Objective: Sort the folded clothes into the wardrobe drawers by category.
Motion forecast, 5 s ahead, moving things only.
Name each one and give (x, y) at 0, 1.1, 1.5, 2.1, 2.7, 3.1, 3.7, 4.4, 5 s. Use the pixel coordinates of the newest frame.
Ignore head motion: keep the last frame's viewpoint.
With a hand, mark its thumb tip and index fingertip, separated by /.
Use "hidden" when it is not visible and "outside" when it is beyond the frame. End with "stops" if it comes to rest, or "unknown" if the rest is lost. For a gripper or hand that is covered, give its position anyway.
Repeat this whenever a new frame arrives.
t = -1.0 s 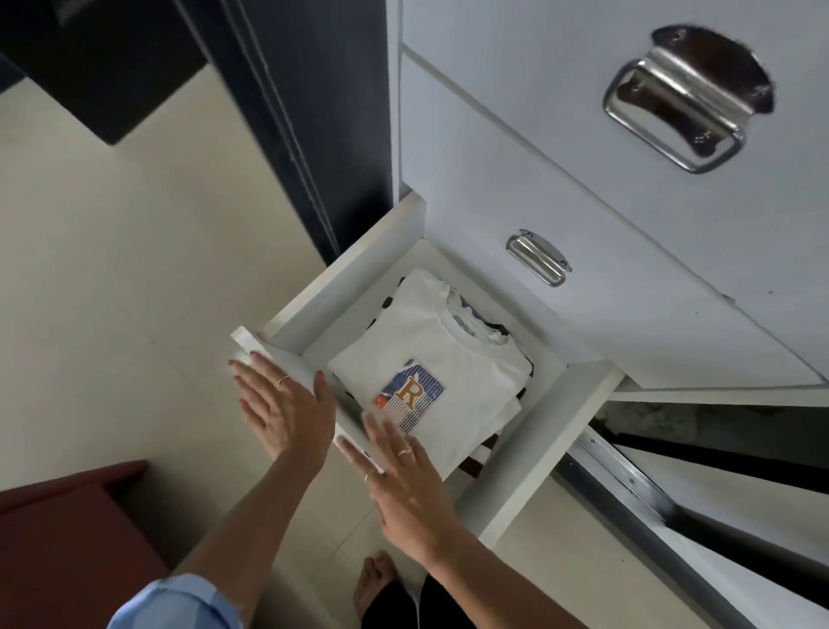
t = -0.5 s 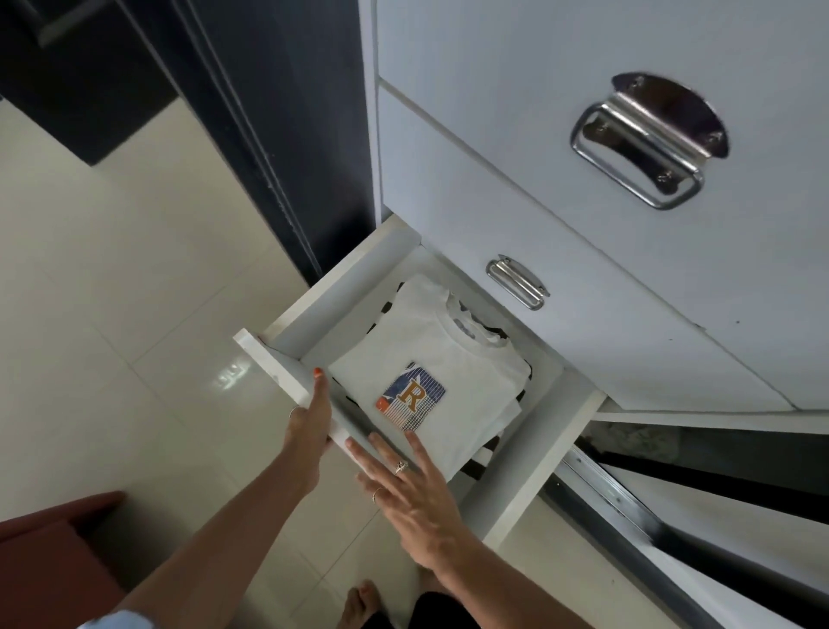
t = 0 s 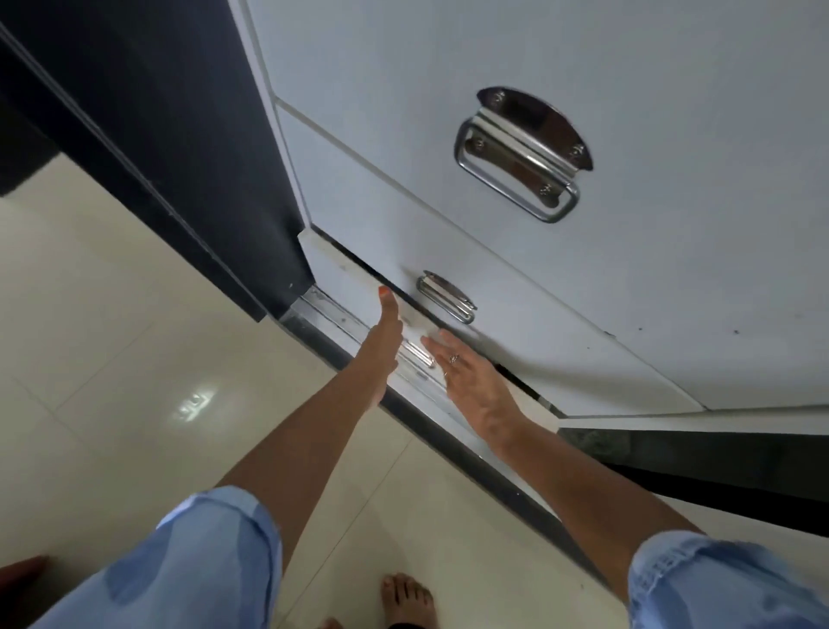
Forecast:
white drawer with metal handle: (414, 340) (428, 376) (428, 376) hidden hidden hidden hidden hidden hidden
left hand: (388, 286)/(396, 308) (386, 380)/(390, 212) unknown
right hand: (468, 399)/(435, 354) (635, 423)/(611, 298) unknown

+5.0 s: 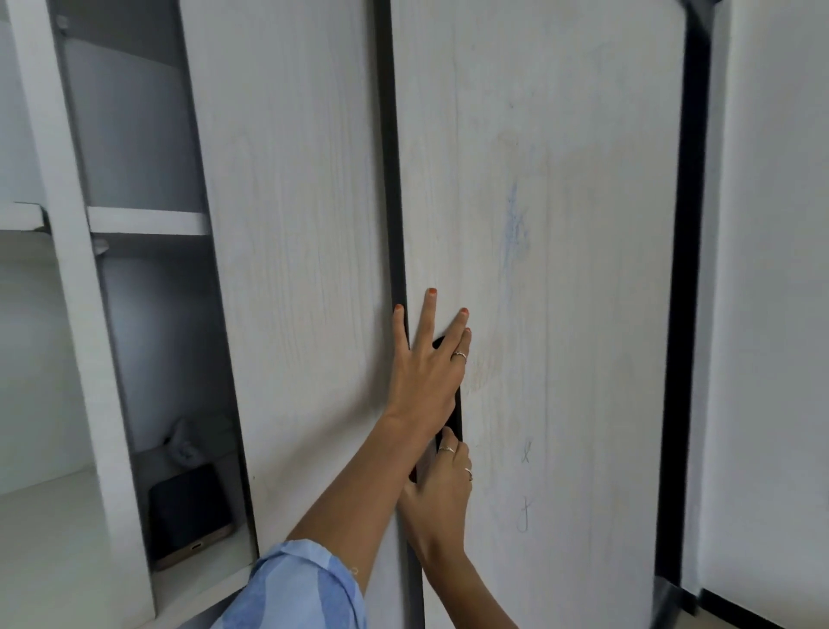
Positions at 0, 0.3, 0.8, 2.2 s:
white sliding wardrobe door with black handle: (544, 311) (525, 333) (520, 333) (462, 297)
left hand: (430, 376)/(450, 330) (437, 378)/(461, 326) (426, 405)/(441, 399) (461, 398)/(460, 393)
right hand: (397, 452)/(444, 421) (391, 447)/(429, 432) (414, 485)/(433, 441) (426, 424)/(416, 425)

